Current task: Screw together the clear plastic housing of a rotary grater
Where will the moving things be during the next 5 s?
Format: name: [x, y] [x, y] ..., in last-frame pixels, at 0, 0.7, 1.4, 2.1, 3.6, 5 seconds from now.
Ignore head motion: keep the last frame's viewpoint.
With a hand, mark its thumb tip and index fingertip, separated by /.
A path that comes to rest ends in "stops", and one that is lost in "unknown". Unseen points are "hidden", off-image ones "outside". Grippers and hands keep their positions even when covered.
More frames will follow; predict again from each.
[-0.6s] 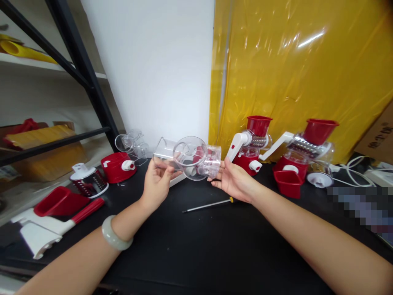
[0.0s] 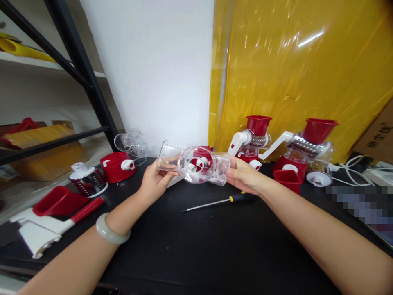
clear plastic grater housing: [195, 164] [194, 173] [193, 174] [192, 173] [186, 165] [188, 169]
left hand: [182, 173]/[174, 169] [181, 163]/[181, 163] [182, 164]/[176, 162] [180, 163]/[177, 162] [171, 158]/[171, 156] [175, 162]/[171, 156]
right hand: [226, 171]/[222, 165] [208, 203]/[212, 172] [212, 183]/[218, 172] [216, 175]/[217, 173] [216, 170]/[211, 161] [219, 167]/[214, 166]

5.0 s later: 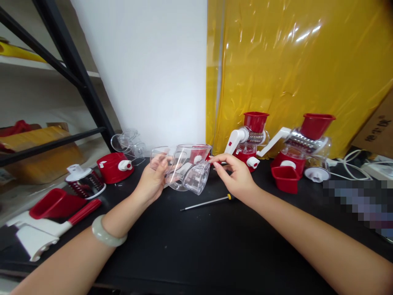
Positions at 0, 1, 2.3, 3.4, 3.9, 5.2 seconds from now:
clear plastic grater housing: [184, 168] [197, 157] [175, 155] [167, 157] stops
black and yellow screwdriver: [219, 199] [219, 199] [219, 199] [235, 172] [233, 176] [232, 181]
left hand: [171, 161]/[168, 156] [186, 182]/[175, 152] [181, 170]/[170, 159] [163, 158]/[165, 162] [167, 161]/[167, 164] [166, 163]/[163, 162]
right hand: [215, 165]/[211, 164] [220, 157]/[206, 161] [216, 155]/[202, 163] [251, 182]/[250, 177] [248, 186]/[247, 178] [243, 190]/[243, 181]

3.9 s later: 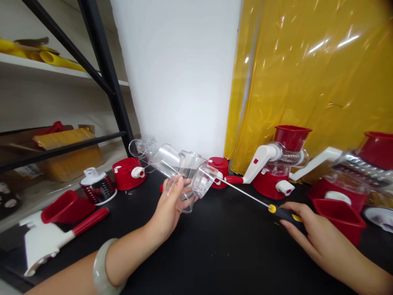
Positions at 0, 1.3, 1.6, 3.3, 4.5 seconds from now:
black and yellow screwdriver: [261, 203] [261, 210] [257, 207] [265, 214] [259, 204]
left hand: [184, 177]/[183, 179] [182, 180]/[178, 175] stops
right hand: [283, 222]/[280, 209] [277, 227]/[276, 212] [282, 228]/[272, 218] [276, 233]/[281, 227] [279, 227]/[272, 210]

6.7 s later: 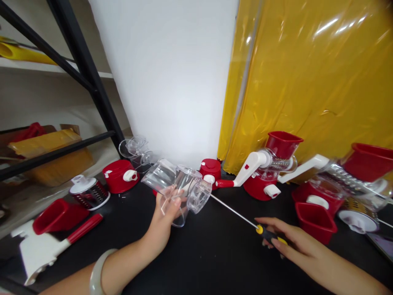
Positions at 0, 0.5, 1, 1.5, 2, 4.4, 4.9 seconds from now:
clear plastic grater housing: [179, 188] [180, 189] [179, 189] [178, 188] [176, 187] [164, 183] [166, 185]
left hand: [178, 197]/[173, 189] [177, 199]/[173, 190] [177, 200]/[172, 188] [176, 201]/[172, 187] [173, 197]/[171, 187] [156, 193]/[169, 184] [160, 200]/[167, 182]
right hand: [272, 241]/[260, 223] [271, 244]/[261, 228] [270, 240]/[267, 234] [270, 241]/[263, 233] [270, 246]/[261, 230] unknown

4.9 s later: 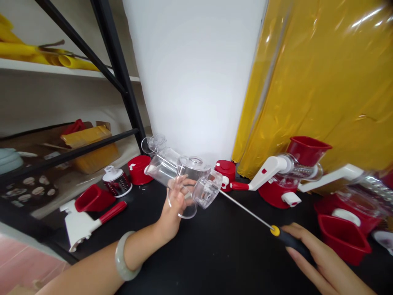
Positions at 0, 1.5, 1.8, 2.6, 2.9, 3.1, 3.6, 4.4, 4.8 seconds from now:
clear plastic grater housing: [186, 179] [226, 135] [229, 136] [248, 132] [248, 133] [248, 132] [249, 131] stops
black and yellow screwdriver: [265, 223] [244, 202] [243, 202] [248, 206] [248, 205] [247, 206] stops
left hand: [182, 192]/[186, 178] [221, 155]/[208, 136] [226, 150]/[211, 133] [243, 151]/[227, 129] [246, 152]/[228, 130] stops
right hand: [289, 251]/[279, 230] [242, 227]/[238, 221] [240, 227]/[233, 211] [243, 225]/[234, 204] [236, 224]/[240, 218] [236, 226]/[238, 209] [238, 224]/[241, 210] [238, 231]/[244, 221] [237, 232]/[244, 224]

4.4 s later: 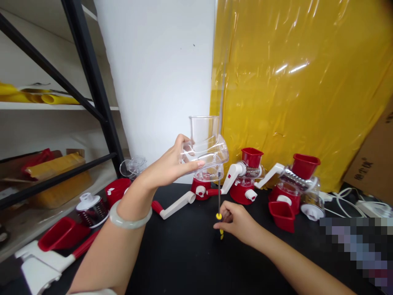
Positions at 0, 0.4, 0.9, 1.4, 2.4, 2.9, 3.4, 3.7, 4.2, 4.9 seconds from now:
clear plastic grater housing: [205, 150] [205, 150] [205, 150] [204, 151] [192, 157] [193, 158] stops
black and yellow screwdriver: [219, 207] [219, 208] [219, 210] [219, 210] [216, 214] [215, 213] [216, 216] [215, 218] [216, 220] [217, 223]
left hand: [203, 163]/[194, 149] [203, 163]/[193, 149] [201, 163]/[192, 149] [200, 163]/[192, 150] [189, 168]/[181, 154] [190, 168]/[182, 156] [190, 169]/[182, 155] stops
right hand: [213, 227]/[217, 219] [213, 229]/[218, 221] [212, 234]/[216, 219] [215, 235]/[211, 214] [215, 242]/[210, 229] [214, 243]/[217, 233] [212, 240]/[218, 229] [214, 240]/[210, 231] [210, 245]/[216, 232] [211, 244]/[212, 236]

